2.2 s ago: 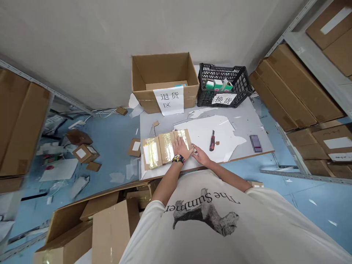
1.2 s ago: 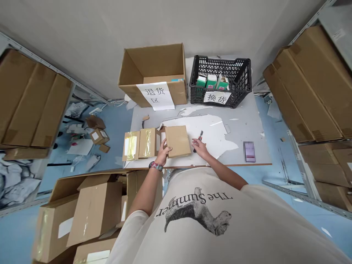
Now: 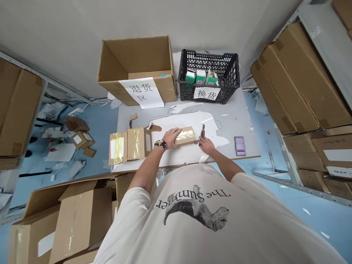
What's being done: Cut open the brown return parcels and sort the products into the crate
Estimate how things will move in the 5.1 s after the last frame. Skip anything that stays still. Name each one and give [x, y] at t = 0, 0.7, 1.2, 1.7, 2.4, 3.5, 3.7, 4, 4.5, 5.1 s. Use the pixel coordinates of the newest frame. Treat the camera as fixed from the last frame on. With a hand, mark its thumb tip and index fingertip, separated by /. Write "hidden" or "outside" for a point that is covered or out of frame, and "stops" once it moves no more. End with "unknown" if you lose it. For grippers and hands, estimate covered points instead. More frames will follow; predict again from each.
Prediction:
small taped brown parcel: [185, 136] [186, 142] [187, 144] [186, 139] [189, 140] [190, 144] [189, 145] [188, 146] [186, 145] [184, 141]
left hand: [175, 146]/[183, 130] [181, 155]/[182, 144] [181, 143]/[174, 136] [174, 141]/[174, 138] [178, 144]/[178, 139] [193, 149]/[194, 141] [185, 145]/[180, 140] [177, 150]/[176, 144] [182, 147]/[178, 139] [181, 148]/[176, 142]
right hand: [201, 146]/[197, 142] [197, 142]/[197, 138] [197, 145]/[198, 135] [198, 141]/[198, 137] [200, 144]/[199, 140] [204, 137]/[203, 135] [201, 139]/[204, 135] [200, 139]/[199, 136] [194, 137]/[192, 135] [192, 148]/[193, 142]

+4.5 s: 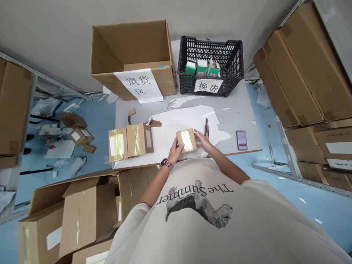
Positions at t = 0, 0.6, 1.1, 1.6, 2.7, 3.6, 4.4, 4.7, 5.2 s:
red and black utility knife: [206, 129] [206, 129] [206, 129] hidden [191, 134] [182, 138] [181, 137] [187, 137] [200, 136]
left hand: [183, 142]/[178, 134] [182, 143]/[177, 137] [182, 150]/[179, 131] [176, 148]/[173, 132] [179, 146]/[172, 129] [179, 148]/[175, 130] stops
right hand: [195, 132]/[193, 130] [194, 143]/[194, 137] [203, 140]/[201, 137] unknown

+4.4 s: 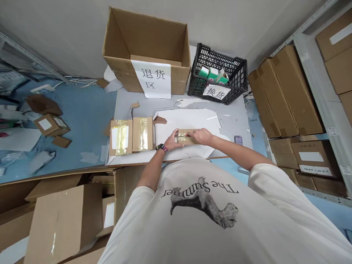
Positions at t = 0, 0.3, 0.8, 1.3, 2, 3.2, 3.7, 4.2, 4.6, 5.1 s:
red and black utility knife: [190, 135] [194, 136] [206, 136] [213, 136] [215, 138] [212, 140] stops
left hand: [184, 146]/[180, 129] [184, 146]/[180, 129] [184, 146]/[180, 129] [184, 146]/[180, 129] [184, 146]/[179, 129] [195, 145]/[197, 138] [194, 144]/[196, 136] [199, 144]/[199, 137] stops
right hand: [194, 137]/[189, 135] [199, 138]/[194, 136] [211, 138]/[205, 136] [218, 139]/[212, 136] [221, 140]/[214, 136] [215, 143]/[212, 139] [216, 143]/[212, 140] [215, 142]/[210, 141] [214, 141]/[210, 141] [214, 141]/[211, 144]

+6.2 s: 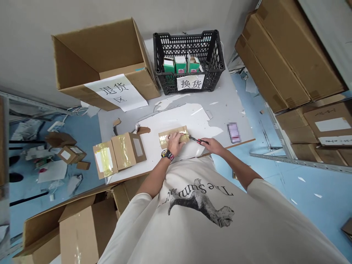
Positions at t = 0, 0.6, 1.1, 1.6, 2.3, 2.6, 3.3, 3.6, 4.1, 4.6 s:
red and black utility knife: [199, 140] [200, 140] [197, 137] [195, 133] [190, 131] [192, 132] [195, 136] [195, 136] [194, 131] [201, 133]
left hand: [183, 142]/[184, 136] [184, 142]/[184, 139] [177, 138]/[182, 134] [178, 134]/[181, 131] [181, 134]/[185, 128] [181, 133]/[185, 127] [182, 134]/[185, 128] [181, 134]/[184, 128] [181, 134]/[185, 128] [168, 140]/[171, 137]
right hand: [202, 142]/[199, 142] [203, 142]/[198, 136] [201, 140]/[197, 134] [195, 137]/[194, 133] [187, 137]/[188, 134] [189, 134]/[189, 134] [198, 140]/[197, 135] [197, 140]/[197, 134] [197, 136]/[196, 130] [200, 137]/[200, 137]

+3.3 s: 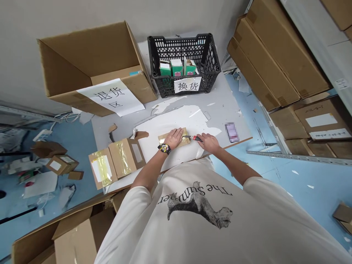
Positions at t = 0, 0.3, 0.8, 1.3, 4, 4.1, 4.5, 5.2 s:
red and black utility knife: [195, 138] [195, 138] [194, 133] [202, 135] [163, 154] [164, 153] [163, 156] [158, 159]
left hand: [182, 136]/[184, 131] [181, 136]/[184, 130] [181, 137]/[184, 131] [168, 144]/[171, 141] [161, 156]/[164, 152] [161, 156]/[164, 152] [161, 159]/[164, 154] [156, 165]/[157, 157]
right hand: [198, 141]/[197, 136] [197, 141]/[197, 136] [197, 138]/[196, 132] [201, 139]/[200, 139] [178, 152]/[173, 146] [178, 152]/[173, 146] [176, 149]/[175, 149] [175, 147]/[173, 146]

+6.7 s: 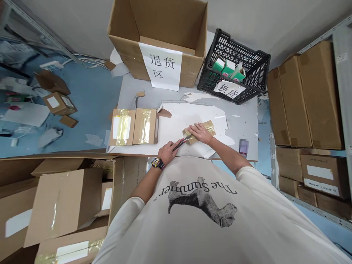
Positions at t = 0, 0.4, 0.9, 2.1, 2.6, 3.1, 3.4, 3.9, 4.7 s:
small taped brown parcel: [199, 133] [199, 133] [196, 133] [196, 132] [194, 141] stops
red and black utility knife: [179, 144] [179, 142] [168, 142] [181, 132] [178, 141] [170, 139] [184, 134] [207, 137] [197, 140]
left hand: [176, 149]/[179, 141] [175, 147]/[178, 139] [167, 150]/[166, 142] [189, 139]/[185, 132] [187, 149]/[182, 139] [174, 144]/[171, 142] [185, 143]/[183, 132] [190, 145]/[189, 131] [187, 146]/[187, 131]
right hand: [193, 135]/[186, 130] [194, 134]/[186, 130] [198, 133]/[197, 124] [209, 137]/[206, 125] [204, 143]/[206, 135] [206, 142]/[209, 137] [201, 143]/[199, 139] [206, 142]/[205, 141] [200, 143]/[197, 141]

